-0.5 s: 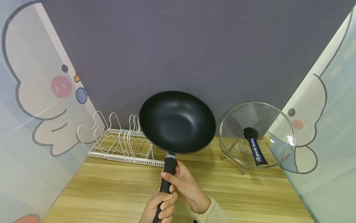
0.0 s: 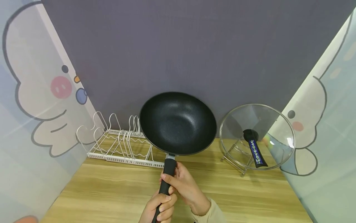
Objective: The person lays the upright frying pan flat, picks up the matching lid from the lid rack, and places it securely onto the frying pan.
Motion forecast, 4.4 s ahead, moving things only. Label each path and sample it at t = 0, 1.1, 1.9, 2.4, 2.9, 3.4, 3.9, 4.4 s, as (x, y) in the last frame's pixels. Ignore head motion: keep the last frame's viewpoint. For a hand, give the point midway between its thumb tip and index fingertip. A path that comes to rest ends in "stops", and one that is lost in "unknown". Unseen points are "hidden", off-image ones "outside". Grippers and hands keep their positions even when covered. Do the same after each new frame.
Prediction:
black frying pan: (178, 126) (179, 128) (178, 128) (180, 130) (180, 130) (180, 131) (181, 132) (183, 132)
left hand: (170, 201) (168, 202) (166, 201) (164, 203) (163, 203) (161, 206) (161, 207) (160, 209)
right hand: (162, 174) (165, 176) (179, 176) (201, 147) (220, 122) (220, 115) (220, 115) (216, 117)

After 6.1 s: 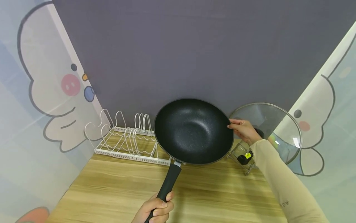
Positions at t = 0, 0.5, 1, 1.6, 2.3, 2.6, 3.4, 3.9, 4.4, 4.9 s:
black frying pan: (194, 133) (195, 137) (198, 142) (201, 148) (202, 154) (202, 155) (202, 157) (201, 158) (201, 160) (201, 162)
left hand: (166, 208) (164, 213) (162, 220) outside outside outside (148, 217) (145, 215) (143, 213) (143, 212)
right hand: (231, 123) (233, 127) (236, 135) (240, 143) (242, 152) (242, 154) (242, 158) (240, 162) (240, 165) (238, 169)

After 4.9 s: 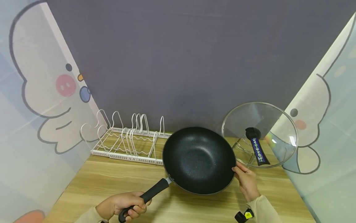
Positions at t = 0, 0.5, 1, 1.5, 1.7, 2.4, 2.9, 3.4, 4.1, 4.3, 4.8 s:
black frying pan: (199, 162) (198, 162) (199, 165) (200, 169) (201, 170) (203, 174) stops
left hand: (140, 213) (139, 209) (138, 209) (136, 210) (136, 210) (138, 209) (136, 208) stops
right hand: (235, 168) (234, 170) (234, 175) (236, 182) (237, 184) (239, 191) (238, 194) stops

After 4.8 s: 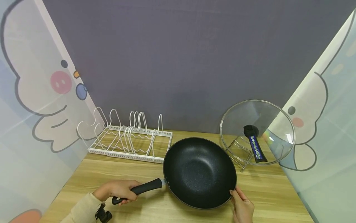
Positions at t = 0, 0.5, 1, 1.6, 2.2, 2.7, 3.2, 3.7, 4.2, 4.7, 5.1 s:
left hand: (135, 204) (135, 203) (135, 200) (137, 197) (139, 195) (143, 187) (152, 188) (167, 181) (181, 171) (192, 162) (199, 154)
right hand: (235, 191) (234, 191) (235, 193) (251, 186) (260, 175) (266, 163) (269, 158) (271, 154) (268, 151) (265, 149) (265, 150)

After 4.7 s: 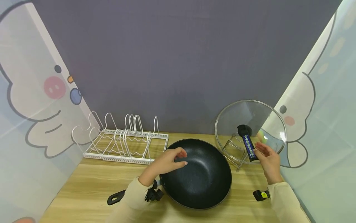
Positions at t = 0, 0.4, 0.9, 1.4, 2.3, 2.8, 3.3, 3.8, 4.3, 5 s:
left hand: (187, 163) (193, 154) (201, 148) (207, 145) (216, 145) (219, 145) stops
right hand: (258, 148) (258, 148) (256, 147) (253, 147) (248, 147) (246, 147) stops

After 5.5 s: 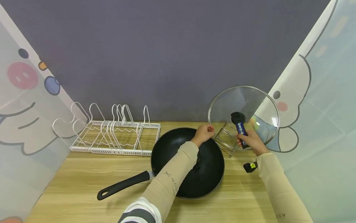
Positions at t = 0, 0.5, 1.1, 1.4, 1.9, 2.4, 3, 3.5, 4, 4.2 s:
left hand: (215, 132) (218, 132) (222, 133) stops

